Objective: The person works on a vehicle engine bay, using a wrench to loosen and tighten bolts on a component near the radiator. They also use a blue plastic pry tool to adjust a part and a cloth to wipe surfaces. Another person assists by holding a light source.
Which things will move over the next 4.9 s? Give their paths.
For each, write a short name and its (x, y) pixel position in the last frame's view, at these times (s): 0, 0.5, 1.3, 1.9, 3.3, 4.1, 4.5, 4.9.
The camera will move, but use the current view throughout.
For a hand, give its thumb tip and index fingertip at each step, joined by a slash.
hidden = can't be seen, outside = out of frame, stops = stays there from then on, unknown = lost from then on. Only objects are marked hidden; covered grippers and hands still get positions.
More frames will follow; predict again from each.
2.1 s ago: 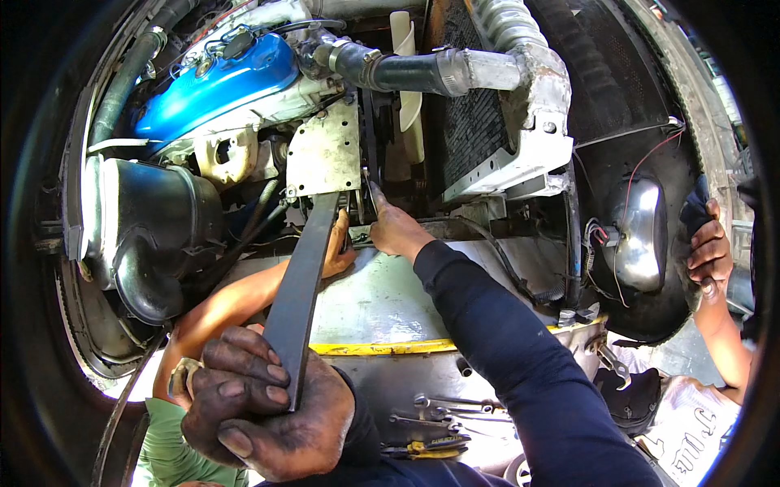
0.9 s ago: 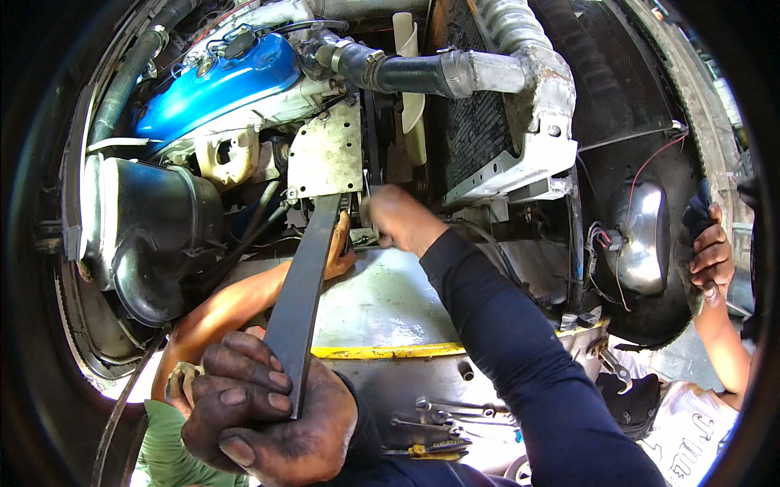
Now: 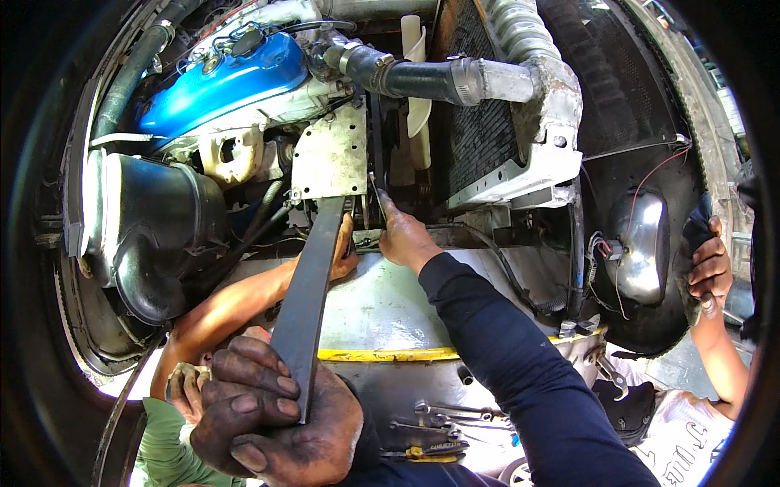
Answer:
flat dark metal bar: hidden hidden (309, 285) (310, 287) (311, 287) (304, 290) (298, 300) (298, 298)
right hand: (386, 236)/(387, 190) (372, 225)/(374, 195) (367, 212)/(362, 220) (373, 229)/(374, 205) (376, 230)/(384, 214) (374, 233)/(374, 234) (388, 238)/(394, 217) (373, 230)/(376, 236)

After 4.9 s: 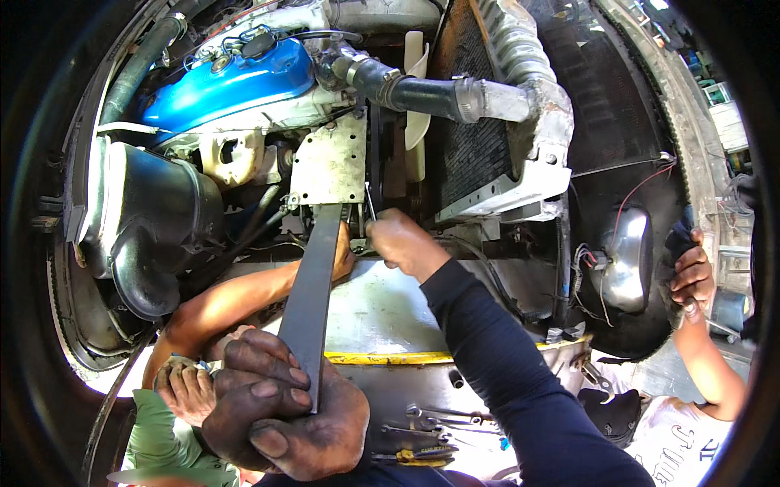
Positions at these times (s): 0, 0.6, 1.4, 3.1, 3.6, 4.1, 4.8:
flat dark metal bar: (314, 290) (313, 288) (313, 288) (305, 300) (310, 309) outside outside
black-handled ratchet wrench: (372, 208) (370, 208) (370, 209) (374, 218) (372, 211) (405, 205) (410, 219)
right hand: (366, 239)/(370, 244) (369, 238)/(367, 248) (367, 248)/(366, 253) (373, 253)/(375, 252) (374, 252)/(379, 251) (413, 248)/(407, 248) (408, 258)/(406, 258)

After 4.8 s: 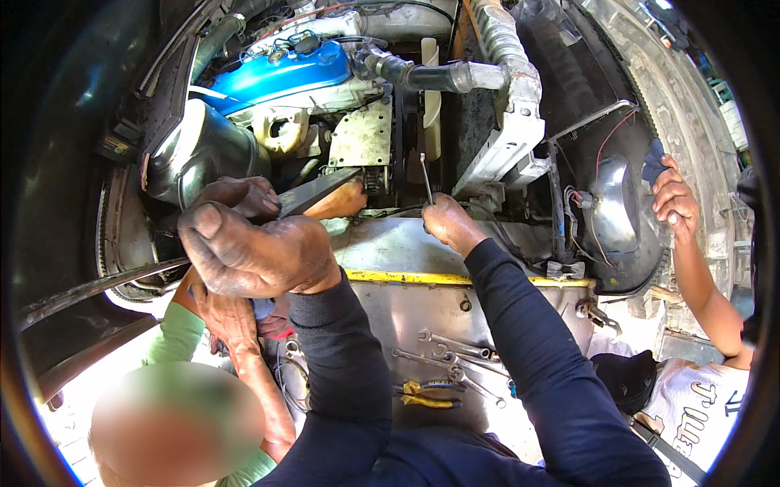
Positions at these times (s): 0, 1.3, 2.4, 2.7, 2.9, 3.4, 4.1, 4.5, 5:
flat dark metal bar: (311, 194) outside (412, 394) (389, 389) (389, 389) (389, 389) hidden hidden hidden
black-handled ratchet wrench: (428, 184) (457, 447) (469, 424) (465, 430) (450, 438) (363, 448) (345, 440) (349, 442) (335, 417)
right hand: (425, 216)/(424, 219) (457, 468)/(459, 454) (468, 434)/(473, 431) (463, 440)/(468, 436) (450, 451)/(457, 443) (371, 463)/(376, 448) (353, 461)/(361, 443) (356, 462)/(365, 451) (346, 440)/(355, 430)

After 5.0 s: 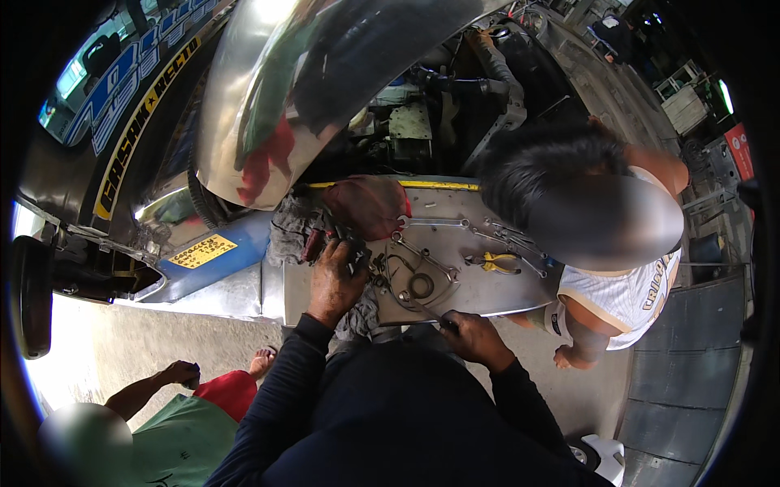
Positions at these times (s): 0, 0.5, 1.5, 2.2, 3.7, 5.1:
black-handled ratchet wrench: (430, 313) (484, 240) (444, 151) (433, 160) (431, 163) (428, 167)
silver combination wrench: (433, 223) (452, 225) (412, 161) (404, 173) hidden hidden
left hand: (365, 260)/(359, 248) (435, 234)/(434, 225) (419, 168)/(420, 167) (413, 164)/(410, 160) (420, 175)/(414, 177) (420, 163)/(415, 162)
right hand: (445, 332)/(448, 324) (486, 261)/(490, 255) (447, 166)/(447, 169) (437, 170)/(436, 164) (428, 174)/(428, 179) (430, 178)/(430, 175)

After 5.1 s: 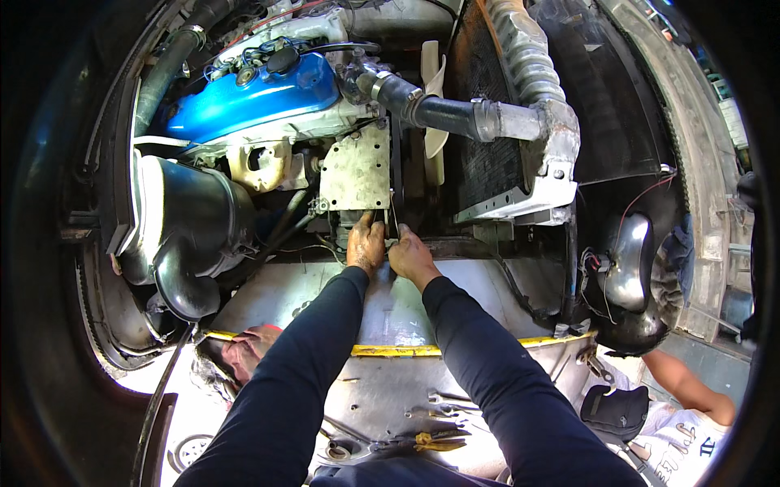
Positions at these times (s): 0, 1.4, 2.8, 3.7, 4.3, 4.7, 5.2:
black-handled ratchet wrench: (396, 219) (446, 213) (398, 216) (394, 215) (399, 220) stops
left hand: (379, 224)/(376, 214) (363, 223)/(361, 210) (384, 212)/(380, 209) (390, 217)/(380, 208) stops
right hand: (396, 242)/(401, 227) (439, 237)/(441, 235) (399, 244)/(403, 223) (393, 241)/(400, 230) (397, 246)/(404, 227) (396, 239)/(401, 230) (394, 243)/(393, 240)

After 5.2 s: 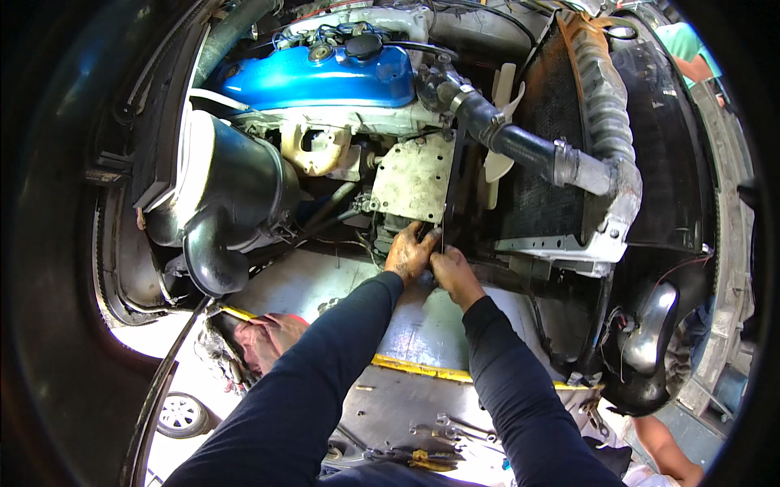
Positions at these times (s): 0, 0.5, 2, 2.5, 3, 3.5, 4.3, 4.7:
black-handled ratchet wrench: (442, 236) (442, 237) (466, 149) (467, 144) (472, 155) (464, 158) (446, 166) (448, 151)
silver combination wrench: hidden hidden (427, 412) (400, 416) stops
left hand: (436, 232)/(429, 226) (435, 232)/(429, 228) (408, 424)/(433, 407) (426, 270)/(430, 238) (443, 162)/(447, 130) (443, 158)/(449, 129) (415, 176)/(406, 142) (424, 168)/(425, 137)
right hand: (433, 257)/(430, 253) (431, 263)/(434, 261) (476, 158)/(485, 163) (482, 144)/(488, 135) (475, 174)/(484, 167) (466, 158)/(465, 181) (452, 168)/(463, 189) (450, 151)/(471, 167)

